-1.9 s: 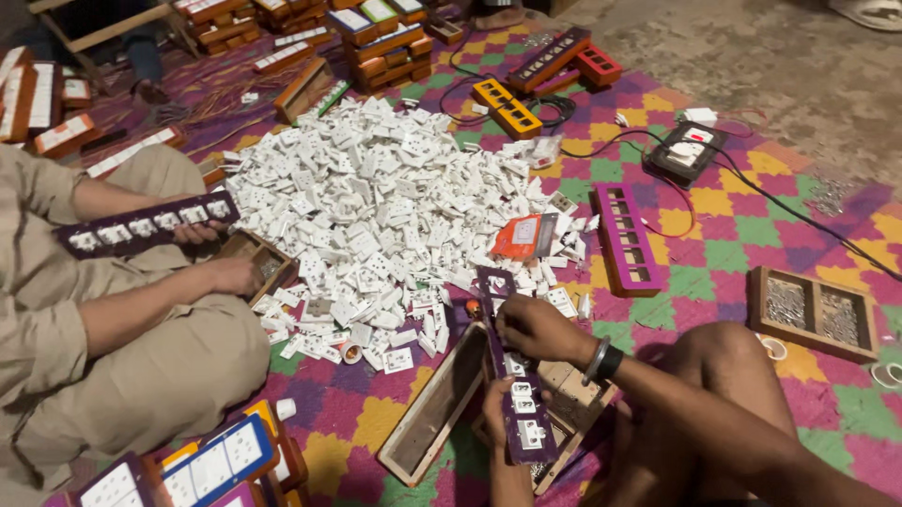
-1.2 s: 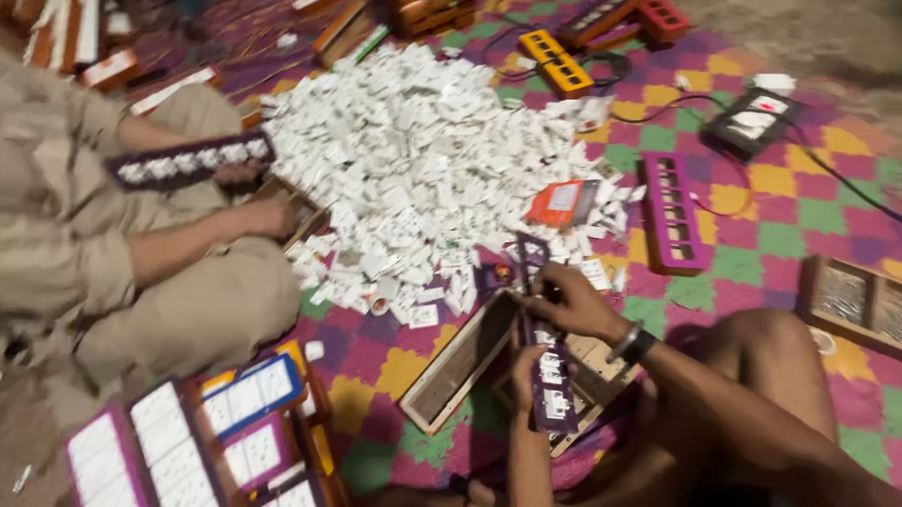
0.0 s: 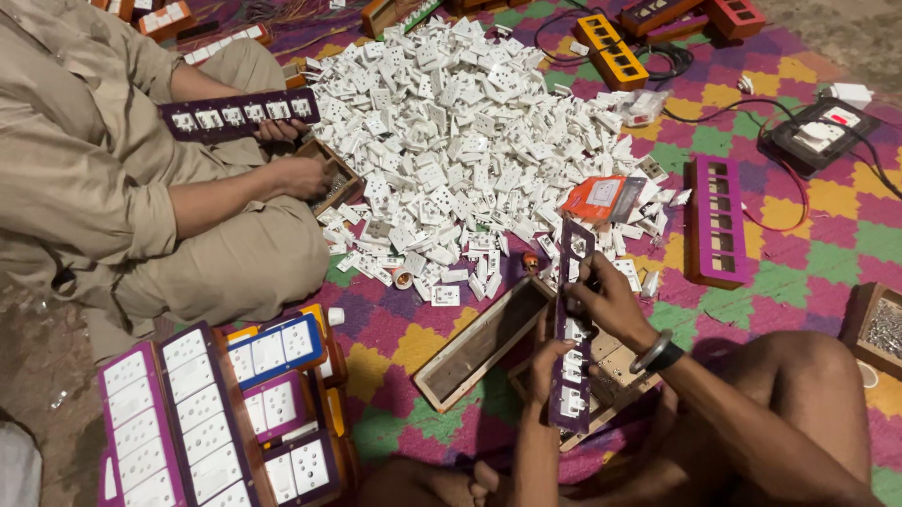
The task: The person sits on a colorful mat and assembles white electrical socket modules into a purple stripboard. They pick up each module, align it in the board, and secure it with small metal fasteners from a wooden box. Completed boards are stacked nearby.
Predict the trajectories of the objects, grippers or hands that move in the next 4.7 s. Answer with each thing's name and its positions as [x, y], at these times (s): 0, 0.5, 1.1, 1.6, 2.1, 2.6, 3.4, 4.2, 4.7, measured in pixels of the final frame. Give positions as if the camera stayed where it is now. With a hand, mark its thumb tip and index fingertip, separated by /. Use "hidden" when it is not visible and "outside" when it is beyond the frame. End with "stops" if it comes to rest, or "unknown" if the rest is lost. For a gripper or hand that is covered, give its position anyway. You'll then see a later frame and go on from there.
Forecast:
purple stripboard faceplate: [574, 327] [574, 330] [576, 330] [586, 303] [555, 279] [480, 293] [502, 302] [503, 310] [502, 311]
narrow white switch module: hidden hidden hidden hidden hidden hidden hidden [591, 269] [549, 267]
left hand: [566, 344]/[559, 297] [566, 342]/[559, 296] [578, 348]/[565, 302] [569, 362]/[539, 303] [526, 325]/[511, 268] [488, 347]/[442, 309] [506, 355]/[463, 316] stops
right hand: [569, 287]/[583, 282] [571, 294]/[585, 284] [589, 281]/[598, 281] [613, 274]/[601, 291] [614, 280]/[603, 288] [586, 298]/[592, 265] [536, 292]/[541, 266] [583, 246]/[581, 252] [571, 263]/[553, 256]

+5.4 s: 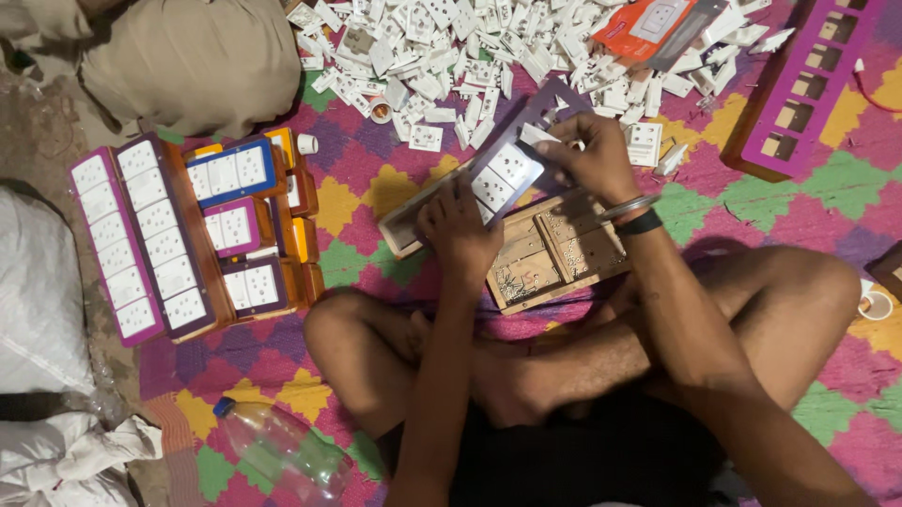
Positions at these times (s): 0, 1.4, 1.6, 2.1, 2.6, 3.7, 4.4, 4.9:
narrow white switch module: [537, 137] [525, 147] [524, 147] [522, 149] [538, 151] stops
narrow white switch module: hidden [585, 120] [589, 110] [586, 118] [554, 129] [546, 131] [543, 137] [546, 138]
right hand: [541, 149]/[550, 141] [592, 119]/[585, 88] [597, 108]/[590, 90] [587, 108]/[586, 92] [558, 143]/[567, 121] [533, 260]/[524, 251] [514, 282]/[509, 269] [521, 280]/[521, 270]

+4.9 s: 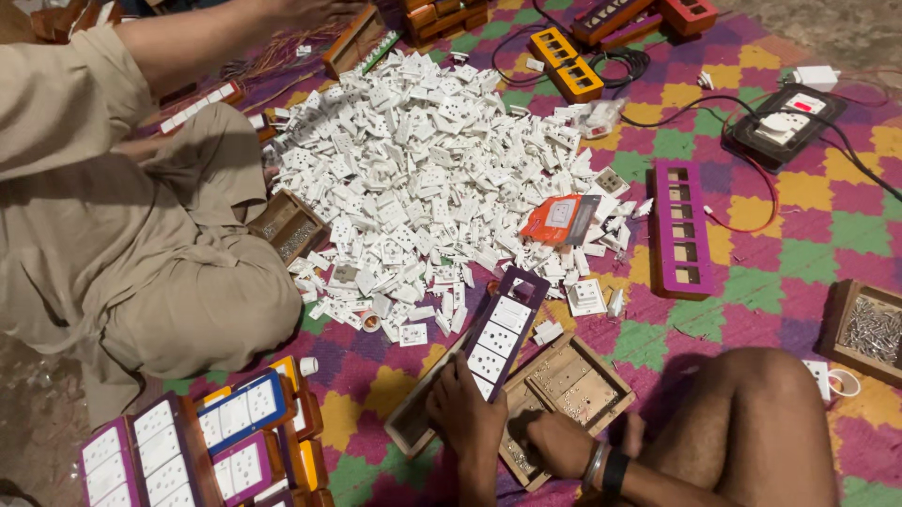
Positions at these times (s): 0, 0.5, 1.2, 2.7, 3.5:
purple stripboard faceplate: [498, 338] [490, 336] [496, 334] [501, 332] [516, 334]
narrow white switch module: [513, 308] [505, 306] [510, 303] [515, 303] [531, 306]
bunch of small metal screws: hidden [536, 426] [553, 423] [568, 367] [575, 335]
right hand: [536, 450]/[532, 438] [532, 416]/[532, 416] [544, 413]/[536, 411] [567, 346]/[553, 338] [558, 318]/[552, 317]

